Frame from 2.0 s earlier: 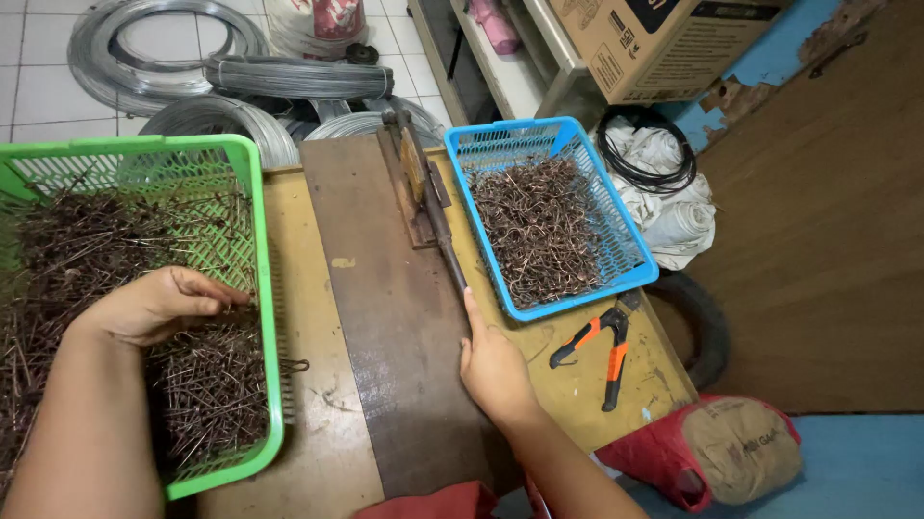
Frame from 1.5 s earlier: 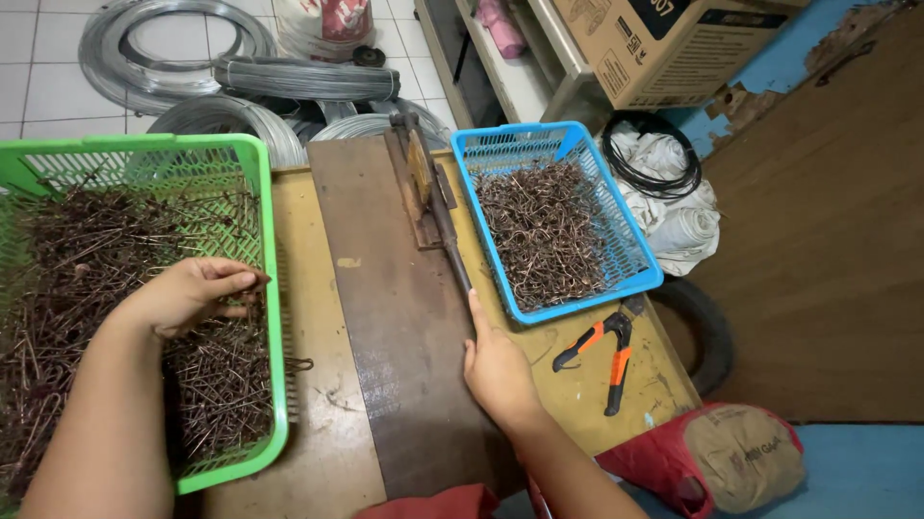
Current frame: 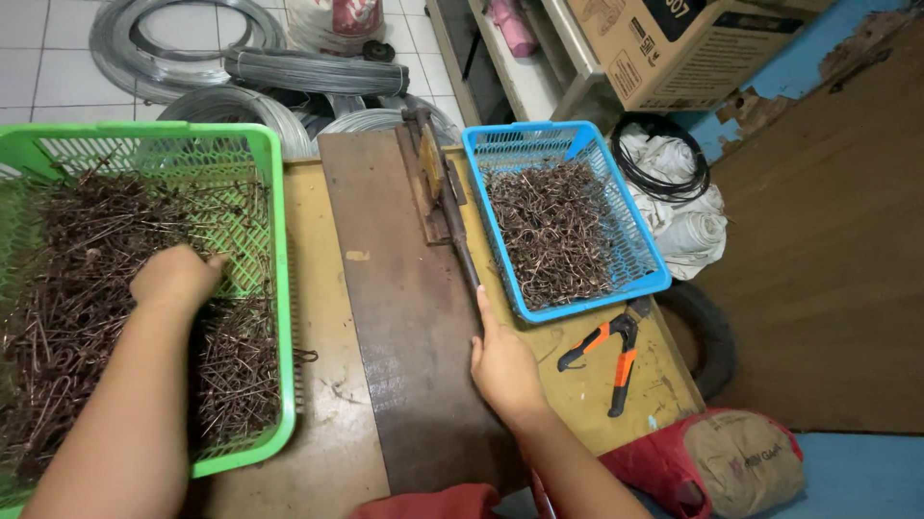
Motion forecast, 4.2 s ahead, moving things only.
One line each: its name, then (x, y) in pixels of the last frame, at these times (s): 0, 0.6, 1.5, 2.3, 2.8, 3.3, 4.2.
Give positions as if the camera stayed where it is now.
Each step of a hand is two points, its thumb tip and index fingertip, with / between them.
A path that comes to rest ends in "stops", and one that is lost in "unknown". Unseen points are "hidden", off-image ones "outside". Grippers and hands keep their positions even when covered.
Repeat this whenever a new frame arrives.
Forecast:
long metal press lever: (475, 285) (480, 309) (498, 278) (497, 289) (495, 301) (490, 301) (492, 310)
small bunch of copper wire pieces: hidden (215, 232) (392, 188) (413, 192) (431, 192) (435, 192) (445, 190)
left hand: (230, 252)/(191, 277) (228, 243)/(200, 210) (388, 183)/(371, 185) (422, 189)/(409, 190) (420, 193)/(415, 198) (424, 193)/(418, 193) (543, 309)/(559, 265)
right hand: (476, 341)/(482, 287) (481, 374)/(495, 309) (497, 337)/(500, 269) (502, 350)/(502, 290) (500, 357)/(501, 307) (490, 347)/(499, 299) (476, 357)/(498, 357)

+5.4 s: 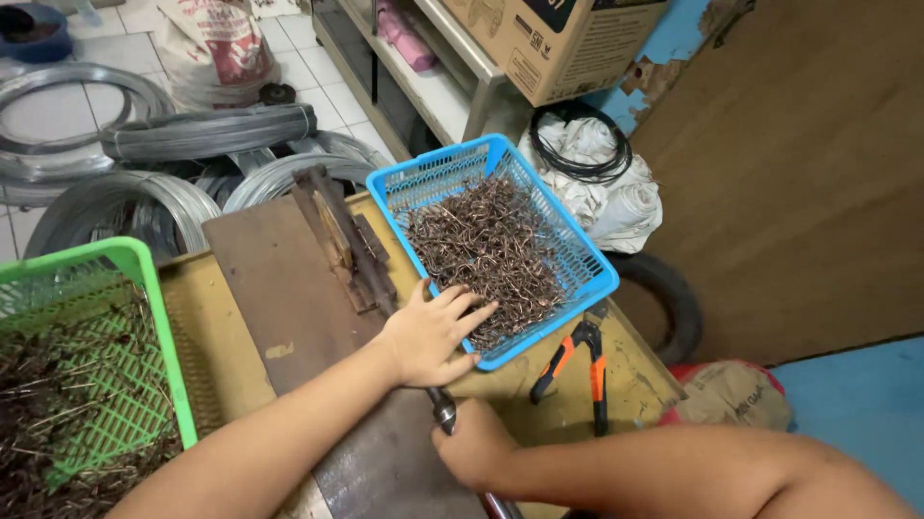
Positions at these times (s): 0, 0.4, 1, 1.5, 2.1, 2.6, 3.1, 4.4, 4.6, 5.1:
small bunch of copper wire pieces: (344, 257) (344, 257) (344, 257) (344, 257) (344, 257) (336, 256) (338, 258) (336, 274) (320, 262) hidden
left hand: (481, 360)/(496, 302) (481, 355)/(498, 298) (493, 327)/(485, 270) (494, 329)/(487, 272) (487, 329)/(480, 276) (318, 257)/(310, 241) (330, 260)/(330, 258) (339, 272)/(347, 269) (307, 237)/(323, 214) (269, 257)/(273, 247)
right hand: (435, 430)/(455, 444) (441, 419)/(454, 429) (441, 419)/(451, 428) (435, 427)/(454, 441) (439, 421)/(452, 429) (419, 422)/(440, 419) (433, 416)/(444, 357) (434, 418)/(447, 370) (436, 413)/(450, 367) (430, 420)/(426, 360)

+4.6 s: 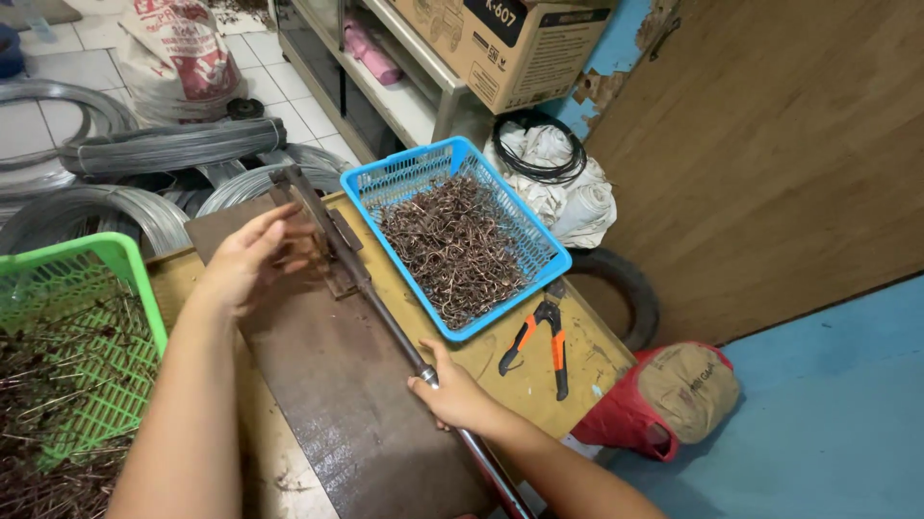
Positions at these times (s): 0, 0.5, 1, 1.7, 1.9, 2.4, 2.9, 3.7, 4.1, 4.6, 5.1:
long metal press lever: (406, 346) (401, 350) (401, 349) (400, 350) (401, 350) (400, 351) (402, 349) (398, 318) (396, 333) (401, 333) (405, 332)
small bunch of copper wire pieces: hidden hidden hidden (108, 375) (95, 355) (120, 321) (179, 314) (293, 249) (303, 255) (315, 241) (326, 237)
left hand: (282, 225)/(296, 207) (246, 252)/(249, 243) (140, 365)/(89, 355) (109, 388)/(120, 379) (95, 364)/(89, 341) (125, 334)/(113, 306) (199, 319)/(202, 304) (285, 242)/(276, 247) (293, 246)/(287, 250) (302, 240)/(308, 247) (315, 248)/(310, 246)
right hand: (409, 380)/(420, 341) (403, 383)/(397, 332) (403, 381)/(395, 328) (401, 381)/(397, 329) (402, 382)/(397, 329) (401, 383)/(397, 330) (404, 382)/(397, 330) (409, 365)/(391, 305) (403, 375)/(390, 313) (403, 376)/(397, 315) (409, 378)/(403, 314)

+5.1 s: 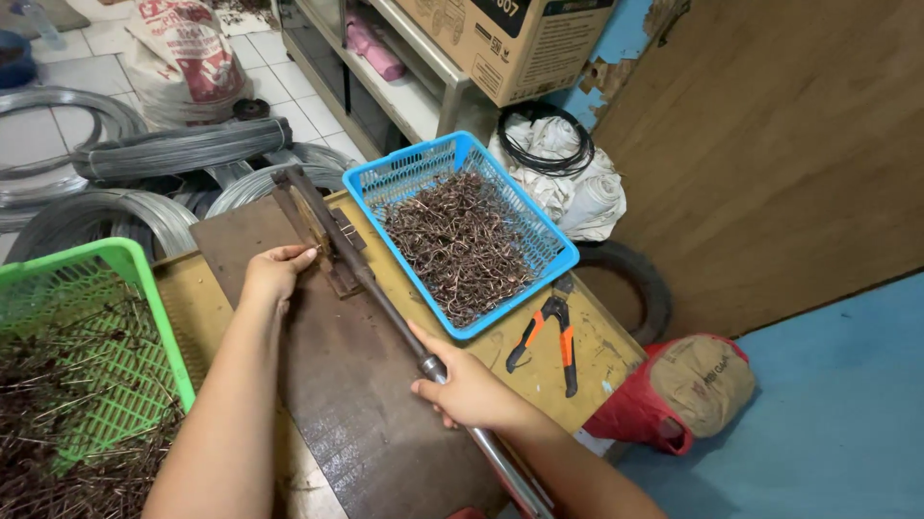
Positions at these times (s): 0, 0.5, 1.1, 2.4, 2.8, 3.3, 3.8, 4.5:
long metal press lever: (409, 337) (406, 340) (407, 343) (410, 344) (409, 340) (410, 340) (406, 341) (407, 315)
small bunch of copper wire pieces: (329, 239) (330, 239) (326, 241) (326, 241) (326, 241) (326, 241) (316, 243) (339, 285)
left hand: (318, 251)/(313, 248) (316, 251)/(313, 243) (452, 318)/(461, 261) (460, 336)/(471, 276) (459, 331)/(467, 272) (303, 251)/(284, 233) (308, 244)/(300, 247) (328, 285)/(330, 283)
right hand: (414, 386)/(407, 319) (411, 386)/(405, 322) (400, 387)/(418, 376) (418, 381)/(419, 370) (417, 376)/(419, 366) (414, 379)/(416, 315) (412, 384)/(403, 320) (422, 366)/(404, 294)

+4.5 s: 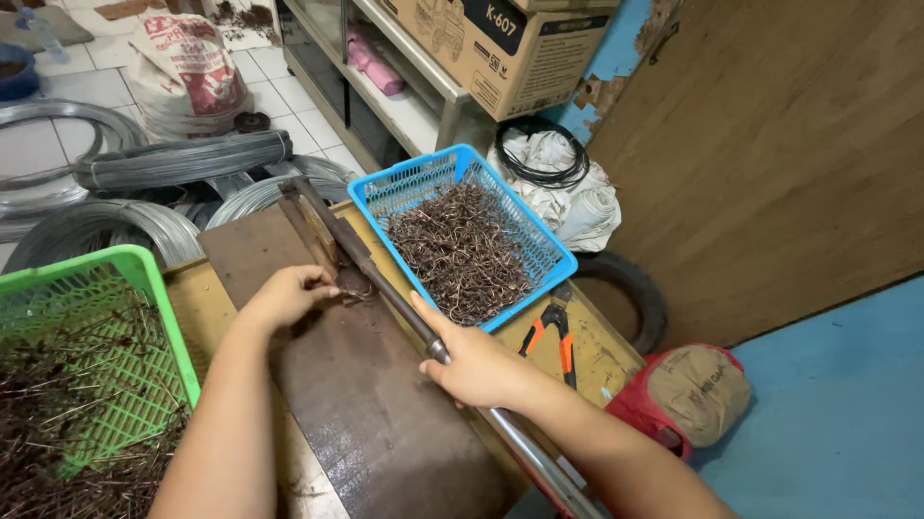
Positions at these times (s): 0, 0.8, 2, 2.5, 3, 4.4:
long metal press lever: (414, 320) (420, 353) stops
left hand: (334, 293)/(336, 291) (341, 255)/(382, 250) (169, 382)/(99, 374) (154, 394)/(90, 388) (115, 385)/(118, 382) (195, 325)/(187, 292)
right hand: (428, 370)/(411, 300) (431, 388)/(414, 332) (421, 389)/(409, 333) stops

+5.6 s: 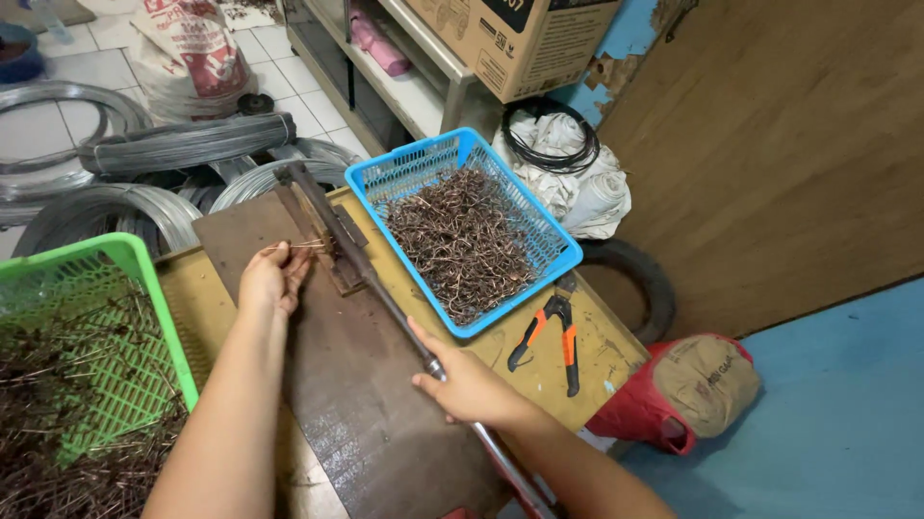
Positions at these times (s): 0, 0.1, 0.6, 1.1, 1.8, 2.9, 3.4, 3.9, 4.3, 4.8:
small bunch of copper wire pieces: (306, 247) (306, 250) (333, 240) (334, 241) (335, 243) (335, 253) stops
left hand: (287, 242)/(279, 245) (292, 246)/(284, 249) (316, 245)/(305, 253) (314, 252)/(305, 244) (325, 252)/(325, 246) (442, 303)/(447, 270) (461, 322)/(461, 284) (459, 325)/(460, 278) (458, 324)/(462, 270) (458, 317)/(460, 263)
right hand: (414, 378)/(406, 315) (413, 374)/(406, 309) (411, 379)/(400, 318) (415, 385)/(407, 319) (415, 386)/(405, 322) (419, 389)/(428, 349) (427, 393)/(427, 366) (431, 395)/(429, 378) (431, 398)/(429, 377) (431, 388)/(426, 373)

